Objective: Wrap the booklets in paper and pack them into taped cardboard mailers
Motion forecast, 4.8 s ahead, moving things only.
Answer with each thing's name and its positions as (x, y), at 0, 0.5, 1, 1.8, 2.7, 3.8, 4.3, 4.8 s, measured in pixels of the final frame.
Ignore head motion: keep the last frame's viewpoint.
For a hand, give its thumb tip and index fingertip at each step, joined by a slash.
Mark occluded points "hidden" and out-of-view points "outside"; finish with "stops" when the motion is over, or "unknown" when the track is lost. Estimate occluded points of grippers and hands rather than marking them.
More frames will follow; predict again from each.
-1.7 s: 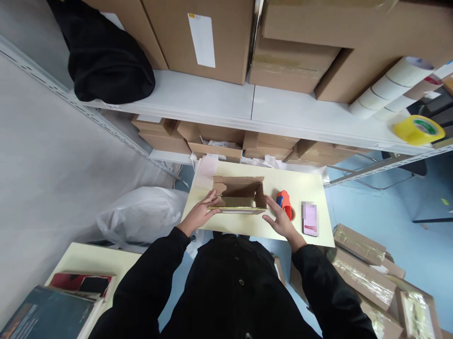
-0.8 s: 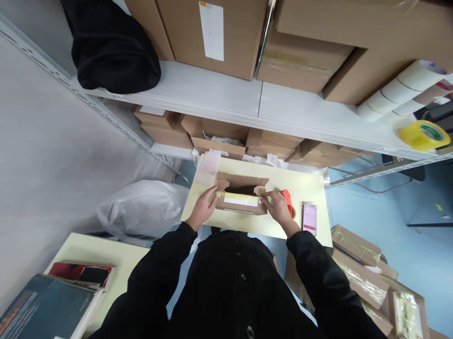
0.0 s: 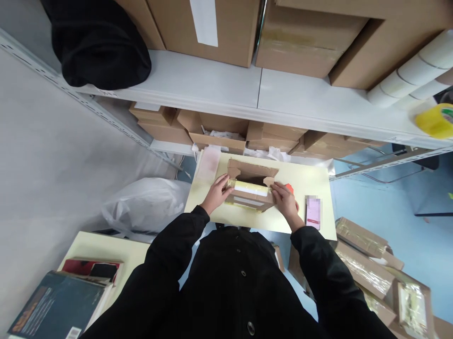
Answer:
small brown cardboard mailer box: (251, 187) (254, 194) (257, 192) (252, 196) (271, 204) (270, 200) (251, 201) (238, 210)
orange and blue tape dispenser: (291, 194) (291, 194) (291, 194) (291, 194) (291, 194) (287, 196) (293, 190) (249, 187)
left hand: (232, 189)/(231, 177) (229, 202)/(228, 189) (233, 195)/(232, 183) (229, 198)/(222, 182) (240, 210)/(238, 191) (238, 208)/(241, 193) (235, 207)/(242, 195) (237, 209)/(242, 197)
right hand: (274, 191)/(269, 186) (273, 203)/(268, 196) (272, 193)/(267, 189) (270, 199)/(262, 189) (263, 206)/(267, 189) (277, 204)/(282, 201) (291, 202)/(301, 191) (258, 180)/(258, 186)

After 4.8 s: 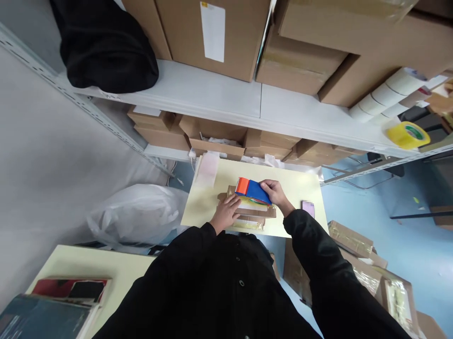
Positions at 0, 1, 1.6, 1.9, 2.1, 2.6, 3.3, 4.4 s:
small brown cardboard mailer box: (249, 210) (247, 223) (247, 223) (247, 223) (247, 223) (247, 223) (256, 209) (291, 192)
orange and blue tape dispenser: (253, 191) (254, 195) (251, 195) (251, 196) (251, 196) (263, 197) (262, 199) (290, 196)
left hand: (238, 214)/(243, 201) (240, 188)/(238, 189) (235, 191)/(234, 187) (231, 194)/(232, 196) (226, 194)/(224, 195) (230, 198)/(226, 197) (239, 212)/(234, 195) (232, 213)/(233, 181)
right hand: (261, 184)/(260, 190) (261, 188)/(260, 196) (258, 188)/(264, 197) (255, 190)/(262, 198) (257, 189)/(264, 198) (268, 189)/(274, 199) (268, 191)/(271, 200) (291, 190)/(289, 194)

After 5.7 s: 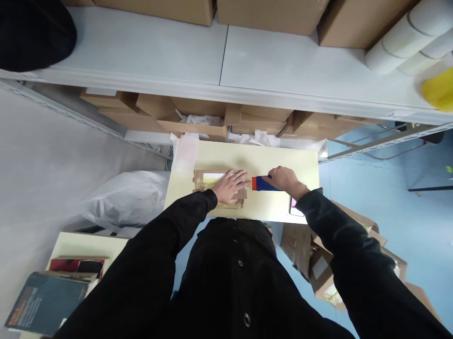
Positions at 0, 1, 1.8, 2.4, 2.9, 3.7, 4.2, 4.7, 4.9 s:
small brown cardboard mailer box: (219, 188) (210, 200) (207, 192) (203, 198) (194, 219) (211, 203) (197, 218) (170, 252) (186, 230)
orange and blue tape dispenser: (265, 184) (253, 188) (273, 189) (268, 200) stops
left hand: (240, 202)/(252, 183) (228, 202)/(229, 174) (201, 197)/(189, 177) (203, 193)/(203, 183) (203, 179)/(205, 175) (202, 217)/(201, 198) (198, 202)/(201, 202) (193, 179)/(192, 186) (194, 177)/(194, 183)
right hand: (263, 177)/(272, 179) (255, 182)/(257, 182) (272, 198)/(271, 188) (241, 194)/(251, 175) (254, 173)/(259, 170) (244, 221)/(260, 197) (256, 208)/(255, 198) (267, 180)/(265, 179) (266, 181)/(263, 178)

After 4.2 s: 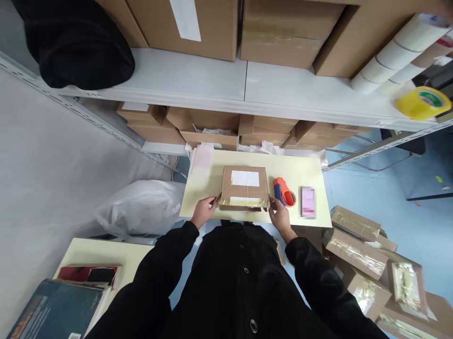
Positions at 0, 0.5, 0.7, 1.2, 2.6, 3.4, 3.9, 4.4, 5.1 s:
booklet wrapped in pinkish-white paper: (202, 161) (202, 161) (202, 161) (202, 161) (202, 161) (203, 159) (202, 157) (200, 159) (218, 164)
left hand: (216, 202)/(219, 202) (215, 178)/(213, 185) (214, 178)/(213, 183) (226, 187)/(229, 179) (227, 201)/(227, 169) (203, 169)/(190, 169) (202, 170)/(194, 167) (198, 172)/(192, 170) unknown
right hand: (271, 206)/(269, 198) (281, 179)/(278, 178) (279, 180)/(275, 179) (267, 184)/(259, 182) (263, 200)/(260, 170) (263, 195)/(260, 168) (262, 195)/(260, 168) stops

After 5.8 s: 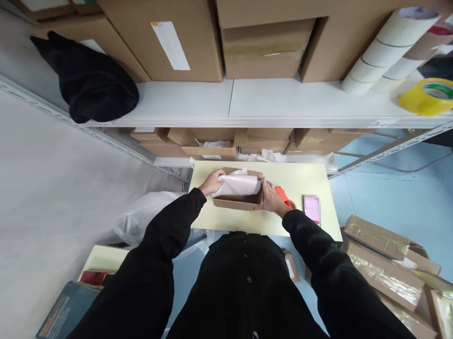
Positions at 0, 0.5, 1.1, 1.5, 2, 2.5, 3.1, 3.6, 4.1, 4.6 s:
orange and blue tape dispenser: (285, 198) (285, 198) (285, 198) (285, 198) (285, 198) (285, 198) (285, 198) (285, 198) (281, 198) (278, 171)
booklet wrapped in pinkish-white paper: (237, 185) (234, 192) (224, 195) (224, 195) (224, 195) (224, 195) hidden hidden hidden hidden
left hand: (223, 184)/(226, 178) (220, 185)/(219, 171) (212, 214)/(217, 191) (206, 205)/(219, 190) (215, 210)/(223, 191) (222, 200)/(223, 189) (224, 199)/(208, 186) (223, 199)/(229, 189) (227, 206)/(226, 188) (226, 206)/(225, 190)
right hand: (254, 207)/(264, 177) (253, 209)/(261, 176) (254, 213)/(255, 178) (264, 201)/(271, 176) (269, 210)/(262, 188) (260, 202)/(259, 190) (259, 186)/(262, 170) (258, 205)/(258, 189) (278, 209)/(283, 201) (284, 176)/(283, 172)

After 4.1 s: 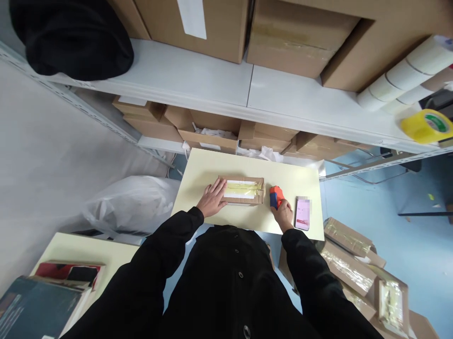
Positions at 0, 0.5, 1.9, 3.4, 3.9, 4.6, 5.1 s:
small brown cardboard mailer box: (241, 190) (240, 193) (232, 198) (232, 198) (232, 198) (241, 198) (244, 193)
orange and blue tape dispenser: (277, 198) (284, 174) (239, 186) (234, 187) (236, 189) (243, 190) (294, 194)
left hand: (227, 202)/(228, 184) (227, 202)/(227, 185) (222, 178)/(225, 183) (209, 191)/(205, 190) (215, 199)/(208, 184) (225, 210)/(227, 180) (219, 208)/(225, 177)
right hand: (273, 208)/(279, 201) (293, 180)/(291, 176) (243, 178)/(246, 182) (238, 182)/(239, 184) (238, 183)/(240, 185) (243, 185)/(246, 186) (294, 191)/(297, 195)

